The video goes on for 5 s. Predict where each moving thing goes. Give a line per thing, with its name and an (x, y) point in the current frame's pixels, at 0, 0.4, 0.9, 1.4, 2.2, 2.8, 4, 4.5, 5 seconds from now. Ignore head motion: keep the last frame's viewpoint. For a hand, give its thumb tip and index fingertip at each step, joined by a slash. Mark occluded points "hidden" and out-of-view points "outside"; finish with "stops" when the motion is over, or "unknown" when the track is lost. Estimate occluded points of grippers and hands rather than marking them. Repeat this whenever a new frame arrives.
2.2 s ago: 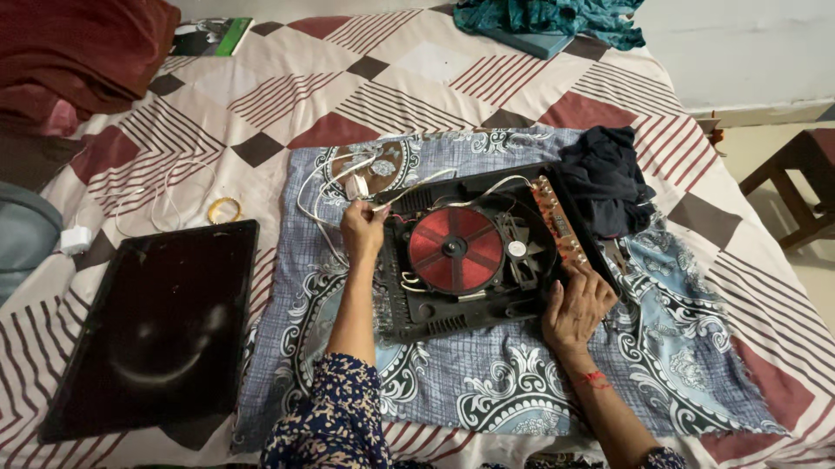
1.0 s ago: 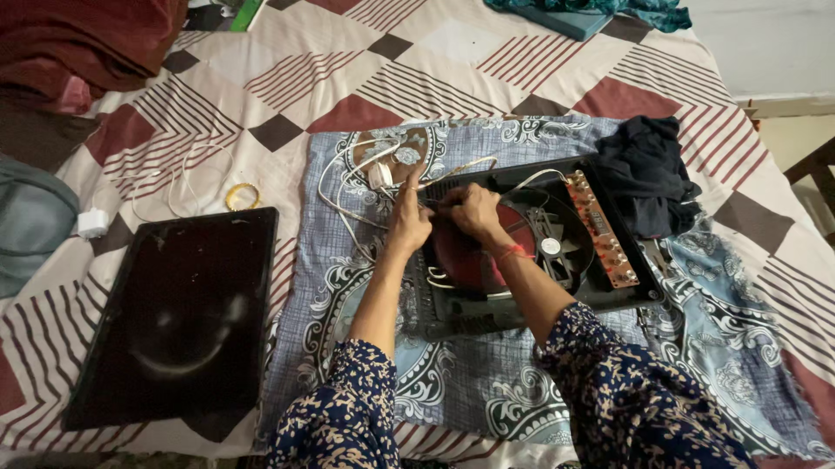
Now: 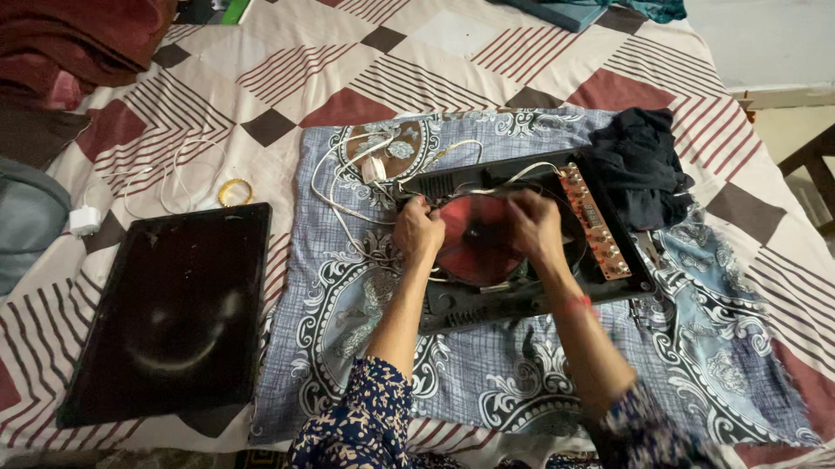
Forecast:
open black induction cooktop base with red coil: (502, 238) (508, 244) (510, 241) (516, 243) (521, 250) stops
left hand: (433, 211)/(425, 203) (448, 198)/(428, 209) (432, 204)/(419, 200) (428, 209)/(416, 199) (437, 219)/(422, 207) (453, 196)/(452, 190) (437, 202)/(452, 200) (437, 207)/(446, 204) (455, 204)/(448, 201)
right hand: (508, 203)/(506, 199) (534, 262)/(538, 255) (539, 269)/(542, 263) (545, 277)/(546, 272) (548, 288)/(550, 284) stops

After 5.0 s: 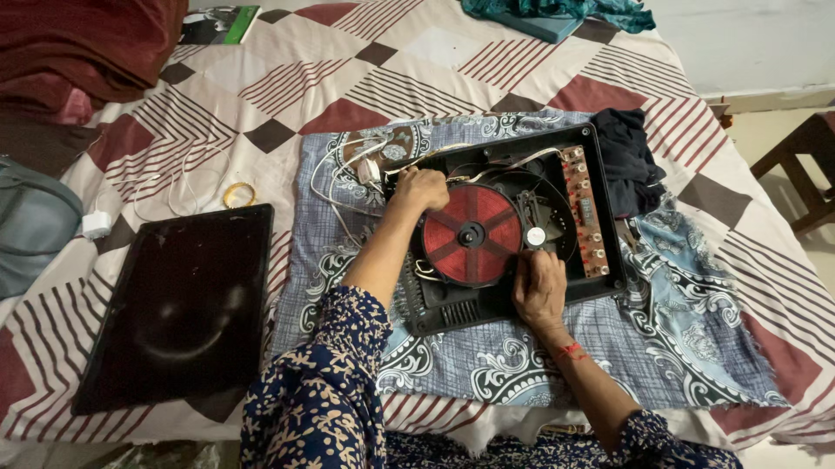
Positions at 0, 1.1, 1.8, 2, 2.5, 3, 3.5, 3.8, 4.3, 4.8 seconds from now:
left hand: (439, 192)/(433, 191) (446, 170)/(431, 184) (450, 171)/(434, 178) (456, 180)/(437, 179) (456, 197)/(442, 176) (450, 198)/(439, 177) (455, 202)/(435, 180) (452, 198)/(435, 179) (473, 244)/(471, 223) (471, 229)/(468, 220)

